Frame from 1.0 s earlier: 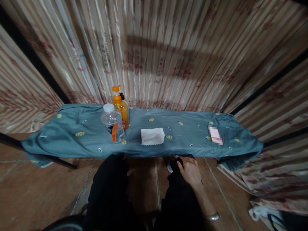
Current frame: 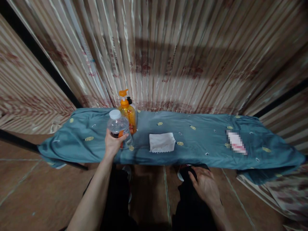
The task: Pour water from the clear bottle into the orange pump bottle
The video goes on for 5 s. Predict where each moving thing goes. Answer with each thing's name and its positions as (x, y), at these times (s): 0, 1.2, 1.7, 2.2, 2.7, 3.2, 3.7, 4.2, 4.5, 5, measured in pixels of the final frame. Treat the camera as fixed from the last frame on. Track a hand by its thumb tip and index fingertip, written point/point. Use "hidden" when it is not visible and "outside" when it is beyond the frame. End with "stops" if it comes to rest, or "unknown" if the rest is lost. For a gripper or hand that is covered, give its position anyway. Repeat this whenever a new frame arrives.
orange translucent bottle: (128, 117) (128, 117) (128, 117) (130, 121) (143, 123) (144, 136) (142, 140) stops
orange pump head with tube: (124, 98) (124, 98) (124, 98) (123, 97) (148, 101) (145, 114) (140, 118) stops
right hand: (191, 170)/(191, 168) (171, 155)/(169, 146) (112, 104)/(126, 95) (116, 105)/(123, 101) (137, 110)/(143, 107) (137, 123)/(142, 120) (134, 127)/(136, 126) (135, 127)/(139, 122) (134, 127)/(142, 120) (135, 126)/(141, 122)

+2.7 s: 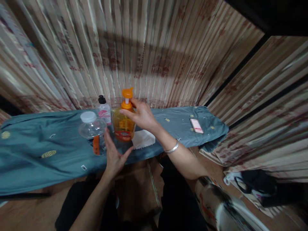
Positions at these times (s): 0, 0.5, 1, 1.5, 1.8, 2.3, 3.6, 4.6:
orange translucent bottle: (124, 123) (125, 135) (123, 140) (122, 141) (122, 141) (122, 141) (123, 141) (124, 138)
orange pump head with tube: (127, 99) (126, 113) (121, 118) (121, 117) (121, 118) (122, 118) (123, 117) (135, 82)
left hand: (135, 147)/(110, 130) (127, 136)/(122, 131) (123, 141)/(120, 135) unknown
right hand: (116, 110)/(122, 106) (118, 123)/(123, 120) (116, 128)/(116, 127) (117, 128)/(120, 122) (115, 128)/(123, 120) (116, 127)/(122, 122) (115, 129)/(119, 119) (121, 95)/(126, 94)

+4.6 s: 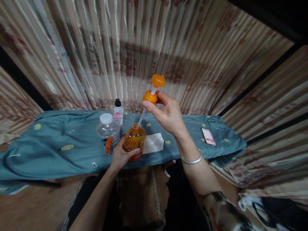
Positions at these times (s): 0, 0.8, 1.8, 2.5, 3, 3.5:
orange translucent bottle: (134, 141) (133, 141) (133, 144) (158, 126) (156, 129) (154, 131)
orange pump head with tube: (154, 90) (229, 97) (169, 128) stops
left hand: (135, 143)/(132, 136) (133, 144)/(130, 138) (140, 151)/(128, 138) (112, 151)/(100, 141) (112, 148)/(96, 140) (112, 146)/(100, 139)
right hand: (140, 102)/(143, 101) (206, 99)/(211, 92) (158, 147)/(160, 129) (152, 138)/(158, 131) unknown

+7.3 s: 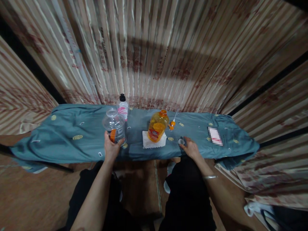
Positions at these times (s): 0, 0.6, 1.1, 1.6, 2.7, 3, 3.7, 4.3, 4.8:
large clear bottle with orange label: hidden hidden (120, 121) (125, 124) (127, 130) (127, 132) (125, 132) (126, 132) (129, 130)
right hand: (181, 144)/(180, 139) (109, 137)/(126, 113) (109, 123)/(125, 107) (113, 119)/(131, 107) (152, 132)/(158, 124) (149, 133)/(156, 123) (150, 133)/(156, 123) (150, 134)/(158, 124) (153, 135)/(158, 123)

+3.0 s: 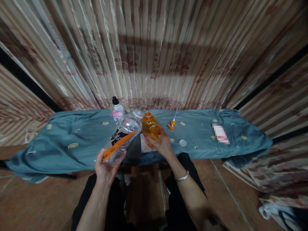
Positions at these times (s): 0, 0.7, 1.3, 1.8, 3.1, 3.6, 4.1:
large clear bottle with orange label: (121, 137) (118, 139) (118, 139) (122, 137) hidden (115, 139) (115, 139)
left hand: (105, 148)/(109, 144) (102, 148)/(103, 145) (103, 149)/(100, 145) (108, 146)/(106, 142) unknown

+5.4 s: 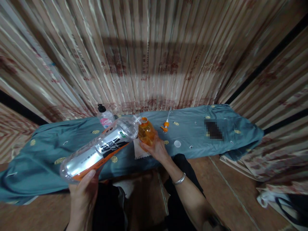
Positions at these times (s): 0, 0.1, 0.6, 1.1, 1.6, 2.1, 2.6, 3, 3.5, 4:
left hand: (99, 165)/(88, 155) (99, 164)/(87, 154) (99, 165)/(84, 150) (98, 166)/(83, 152) (98, 165)/(86, 156) (95, 163)/(87, 156) (96, 161)/(86, 155) stops

